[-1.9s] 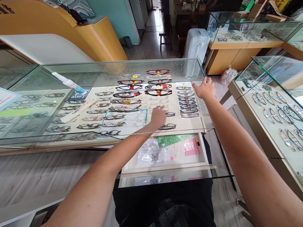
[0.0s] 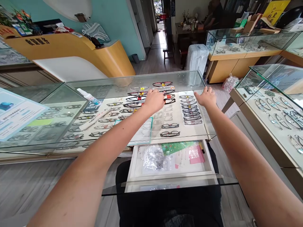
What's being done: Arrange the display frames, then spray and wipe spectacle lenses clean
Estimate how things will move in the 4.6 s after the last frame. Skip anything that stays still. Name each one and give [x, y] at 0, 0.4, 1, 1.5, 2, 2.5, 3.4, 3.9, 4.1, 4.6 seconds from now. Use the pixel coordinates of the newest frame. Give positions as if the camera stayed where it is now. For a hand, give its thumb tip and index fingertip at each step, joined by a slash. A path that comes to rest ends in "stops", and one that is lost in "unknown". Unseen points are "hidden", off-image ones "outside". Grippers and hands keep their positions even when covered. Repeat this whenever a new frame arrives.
two black frames with red and yellow tags: [166, 99] [173, 107] [172, 113] [171, 116] stops
dark eyeglass frame with yellow tag: [166, 91] [166, 91] [166, 91] [166, 91] [166, 91] [166, 91] [166, 91] [166, 91] [166, 91] [173, 96]
left hand: [163, 100]/[163, 101] [168, 109]/[171, 110] unknown

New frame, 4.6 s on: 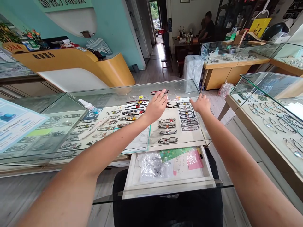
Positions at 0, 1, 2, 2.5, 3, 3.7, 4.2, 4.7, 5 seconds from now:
dark eyeglass frame with yellow tag: [169, 104] [182, 163] [168, 113] stops
red eyeglass frame with yellow tag: [160, 92] [160, 92] [160, 92] [160, 92] [160, 92] [160, 92] [160, 92] [161, 92] [169, 98]
left hand: [166, 104]/[170, 100] [176, 159]/[181, 156] [165, 115]/[168, 113] [167, 114]/[168, 113] [167, 119]/[167, 120] [186, 182]/[168, 177] [156, 98]/[158, 99] [163, 94]/[162, 96] [165, 104]/[170, 103]

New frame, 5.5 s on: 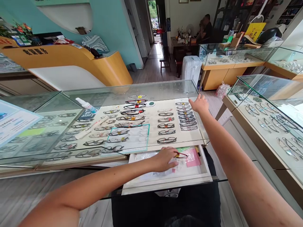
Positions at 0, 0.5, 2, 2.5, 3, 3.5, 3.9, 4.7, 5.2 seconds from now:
red eyeglass frame with yellow tag: [177, 155] [166, 110] [166, 106] stops
left hand: [178, 164]/[180, 158] [169, 116]/[167, 111] [174, 130]/[170, 133] [149, 175]/[152, 172] [115, 225]/outside [50, 198]/[52, 197] [75, 134]/[73, 129] [84, 133]/[79, 128] [74, 135]/[81, 127]
right hand: [190, 99]/[200, 95] [189, 99]/[200, 95] [189, 99]/[200, 94] [189, 99]/[200, 94] [191, 99]/[201, 95] [191, 104]/[201, 100] [191, 105]/[201, 100] [192, 105]/[201, 101] [163, 110]/[166, 108]

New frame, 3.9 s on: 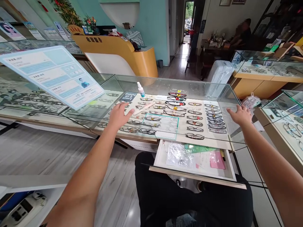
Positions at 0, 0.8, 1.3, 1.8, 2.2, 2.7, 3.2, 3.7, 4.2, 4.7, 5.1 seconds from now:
two thin frames with yellow tags: [174, 112] [174, 112] [174, 112] [173, 111] [172, 111] [149, 160] [160, 143] [167, 134] [167, 133] [166, 132] [164, 132]
right hand: [227, 108]/[237, 105] [229, 108]/[237, 107] [206, 106]/[207, 105] [174, 113]/[175, 114] [173, 112]/[174, 115] [158, 159]/[157, 164] unknown

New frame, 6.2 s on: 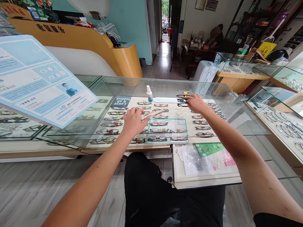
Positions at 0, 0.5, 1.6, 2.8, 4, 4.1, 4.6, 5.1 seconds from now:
two black frames with red tags: [186, 102] [179, 133] [176, 122] stops
right hand: [188, 103]/[186, 103] [188, 135]/[177, 136] [179, 124]/[178, 124] [175, 119]/[177, 119] [173, 124]/[174, 123] [172, 132]/[172, 131] [188, 144]/[197, 144] [184, 96]/[184, 94]

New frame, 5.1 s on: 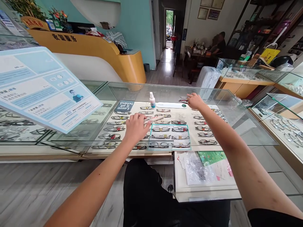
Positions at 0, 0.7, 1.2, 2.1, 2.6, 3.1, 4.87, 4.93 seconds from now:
dark and clear frames with yellow tags: [187, 100] [181, 111] [191, 143] [178, 112] [177, 113] [178, 114] [181, 117] [181, 117]
long white flat tool with red print: [152, 120] [152, 120] [152, 120] [152, 120] [152, 120] [152, 120] [125, 115] [119, 116]
left hand: [149, 121]/[146, 119] [148, 120]/[147, 119] [148, 121]/[146, 119] [146, 121]/[144, 120] [146, 121]/[144, 120] [146, 121]/[144, 120] [122, 115]/[120, 116] [116, 116]/[113, 118]
right hand: [187, 102]/[187, 100] [187, 114]/[179, 112] [191, 144]/[185, 141] [181, 114]/[178, 113] [180, 115]/[177, 113] [180, 117]/[178, 115] [207, 159]/[211, 144] [206, 154]/[209, 140]

